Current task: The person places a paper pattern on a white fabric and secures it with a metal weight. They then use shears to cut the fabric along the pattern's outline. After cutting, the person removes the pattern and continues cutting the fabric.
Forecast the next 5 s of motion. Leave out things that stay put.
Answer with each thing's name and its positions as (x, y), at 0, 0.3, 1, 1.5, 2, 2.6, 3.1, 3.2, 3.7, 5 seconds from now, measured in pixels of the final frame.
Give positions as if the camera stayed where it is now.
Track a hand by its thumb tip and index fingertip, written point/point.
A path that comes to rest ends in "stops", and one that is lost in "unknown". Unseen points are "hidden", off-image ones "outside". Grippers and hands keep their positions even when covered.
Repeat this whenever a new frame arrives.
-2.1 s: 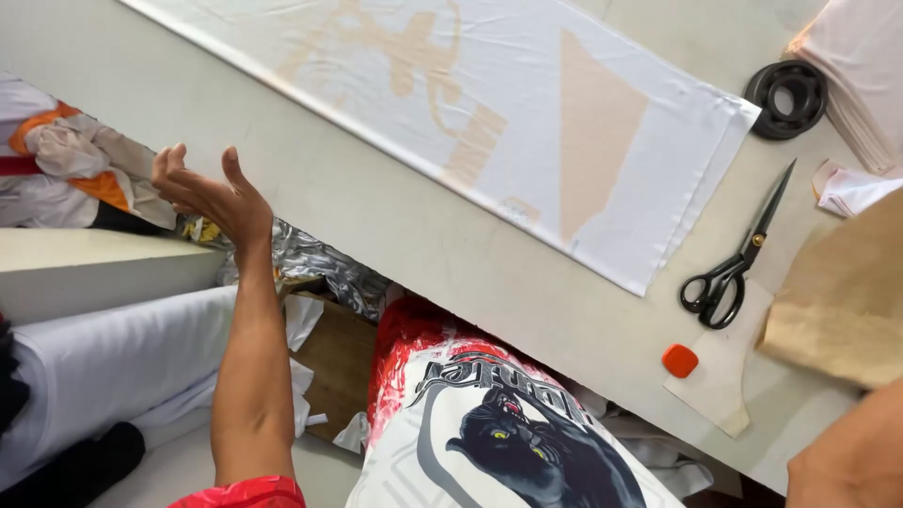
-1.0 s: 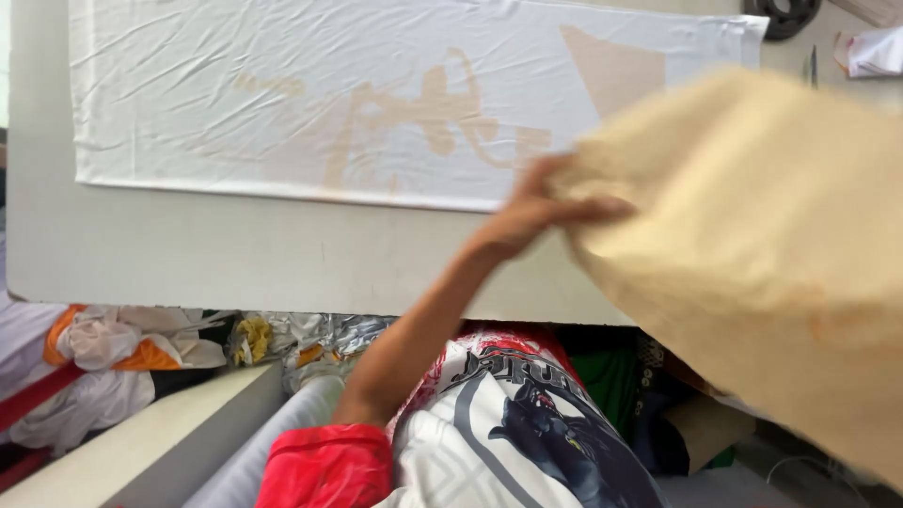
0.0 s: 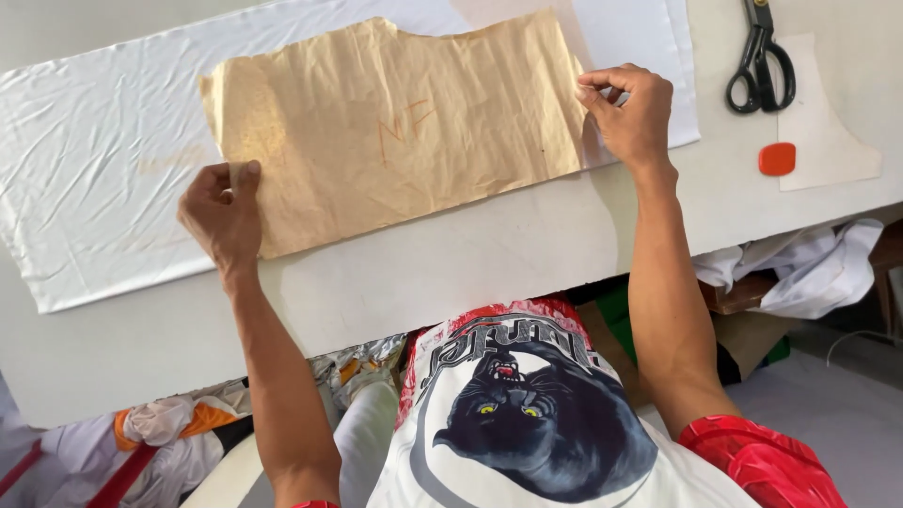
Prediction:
brown paper pattern: (402, 134) (409, 132) (416, 128) (416, 126) (415, 127) (417, 124) (418, 130) (418, 129) (419, 127) (419, 121)
left hand: (252, 162)/(249, 178) (264, 164)/(259, 172) (270, 172)/(256, 168) (270, 168)/(255, 164) (267, 170)/(253, 169) (250, 161)/(228, 156) (244, 154)/(231, 149) (245, 154)/(232, 150) (247, 153)/(235, 148) (336, 191)/(333, 179)
right hand: (577, 89)/(580, 81) (591, 91)/(594, 77) (582, 136)/(587, 118) (586, 137)/(585, 116) (582, 142)/(588, 116) (580, 149)/(585, 123) (581, 155)/(589, 127) (582, 154)/(589, 126) (579, 158)/(591, 127) (575, 158)/(584, 128)

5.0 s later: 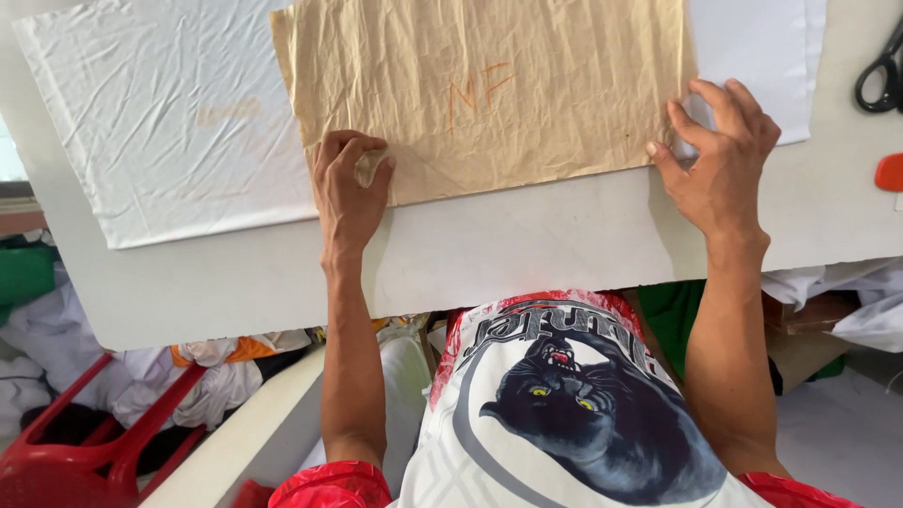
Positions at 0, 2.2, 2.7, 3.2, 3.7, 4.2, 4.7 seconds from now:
right hand: (651, 149)/(667, 115) (654, 149)/(665, 122) (653, 153)/(662, 127) (653, 153)/(664, 126) (700, 121)/(719, 88) (737, 198)/(734, 194) (846, 184)/(838, 177)

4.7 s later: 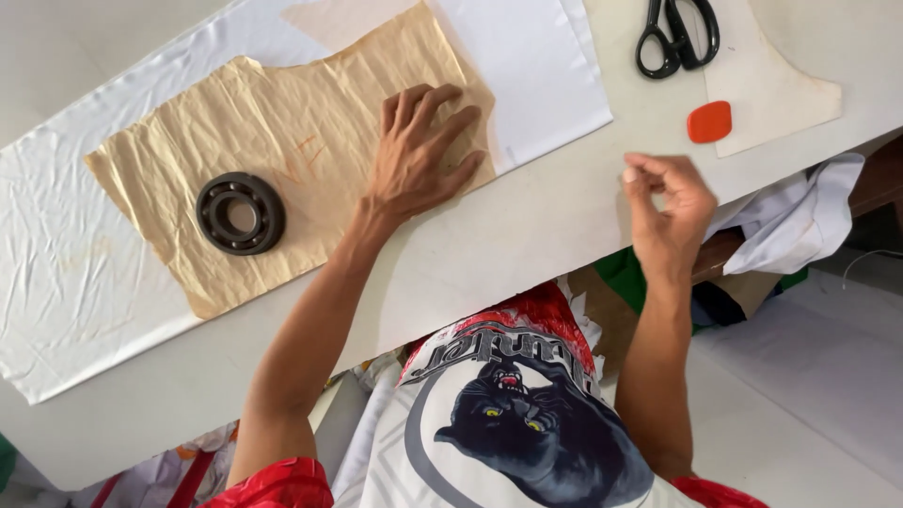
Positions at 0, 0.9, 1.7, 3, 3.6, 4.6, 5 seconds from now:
black tailor's shears: (674, 28) (638, 85) (529, 285) (522, 262) (524, 255) (523, 252) (518, 247)
left hand: (481, 150)/(474, 114) (474, 175)/(466, 115) (485, 170)/(466, 106) (485, 162)/(470, 98) stops
right hand: (630, 164)/(629, 155) (654, 66)/(672, 74) (540, 356)/(548, 306) (515, 327)/(539, 279) (519, 323)/(540, 274) (520, 319)/(537, 274) (512, 318)/(532, 271)

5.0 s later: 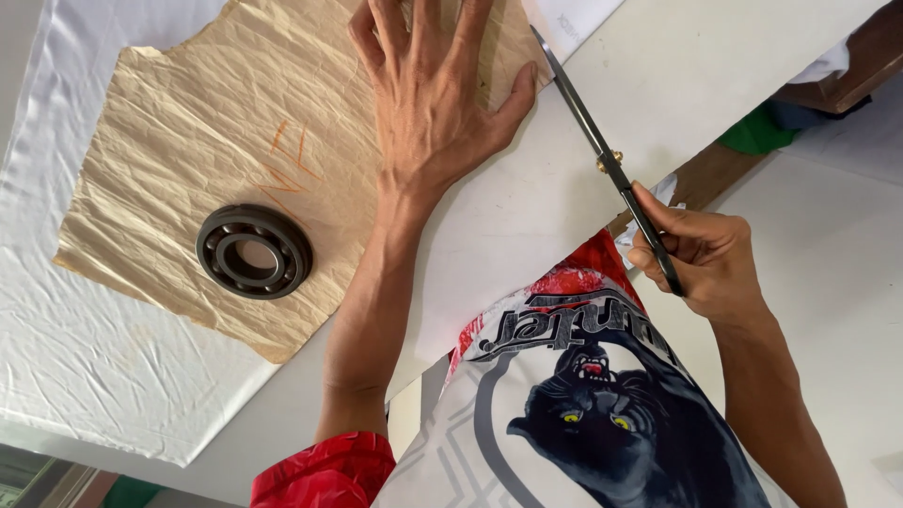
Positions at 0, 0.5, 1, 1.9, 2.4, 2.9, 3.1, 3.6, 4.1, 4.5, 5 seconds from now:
black tailor's shears: (611, 164) (601, 161) (590, 157) (567, 156) (556, 151) (549, 143) (546, 141) (547, 133) (551, 127) (552, 124) (552, 116)
left hand: (528, 65)/outside (530, 63)/outside (503, 36)/outside stops
right hand: (630, 259)/(639, 188) (615, 259)/(626, 189) (596, 256)/(613, 188) (559, 249)/(583, 181) (539, 245)/(568, 178) (533, 243)/(557, 177) (528, 241)/(558, 174) (527, 235)/(558, 166) (536, 230)/(566, 157) (540, 229)/(566, 156) (541, 220)/(564, 153)

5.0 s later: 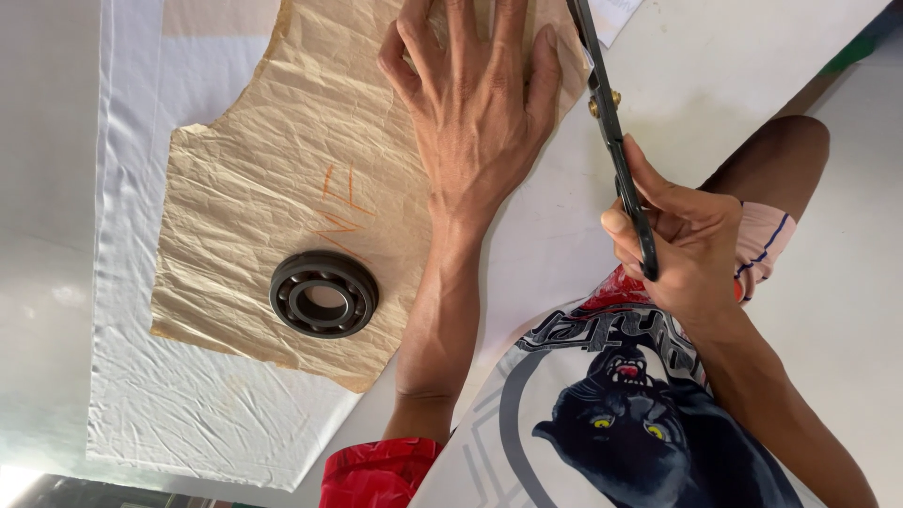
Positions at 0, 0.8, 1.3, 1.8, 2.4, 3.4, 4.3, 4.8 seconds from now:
black tailor's shears: (605, 106) (677, 140) (700, 171) (733, 121) outside outside outside outside
left hand: (542, 32)/outside (541, 42)/outside (537, 35)/outside outside outside outside stops
right hand: (609, 220)/(625, 143) (703, 251)/(710, 174) (742, 262)/(737, 189) (835, 218)/(771, 127) (850, 78)/outside (811, 76)/outside (817, 54)/outside (802, 47)/outside

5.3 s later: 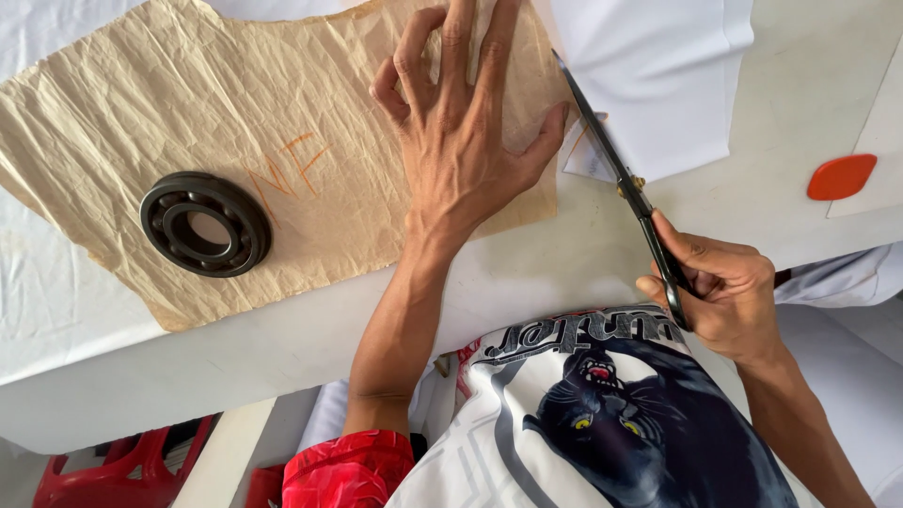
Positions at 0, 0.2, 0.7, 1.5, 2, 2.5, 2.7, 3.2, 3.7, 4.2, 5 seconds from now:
black tailor's shears: (631, 188) (634, 189) (627, 181) (616, 160) (613, 154) (608, 143) (605, 131) (608, 124) (600, 112) (592, 98) (583, 73)
left hand: (557, 97)/outside (560, 99)/outside (559, 99)/outside (533, 88)/outside (531, 83)/outside (529, 81)/outside stops
right hand: (642, 284)/(661, 212) (648, 288)/(664, 215) (649, 286)/(655, 211) (634, 268)/(642, 188) (619, 258)/(634, 180) (617, 248)/(632, 170) (619, 239)/(629, 162) (619, 234)/(635, 154) (614, 223)/(626, 143) (603, 210)/(617, 129) (605, 185)/(613, 106)

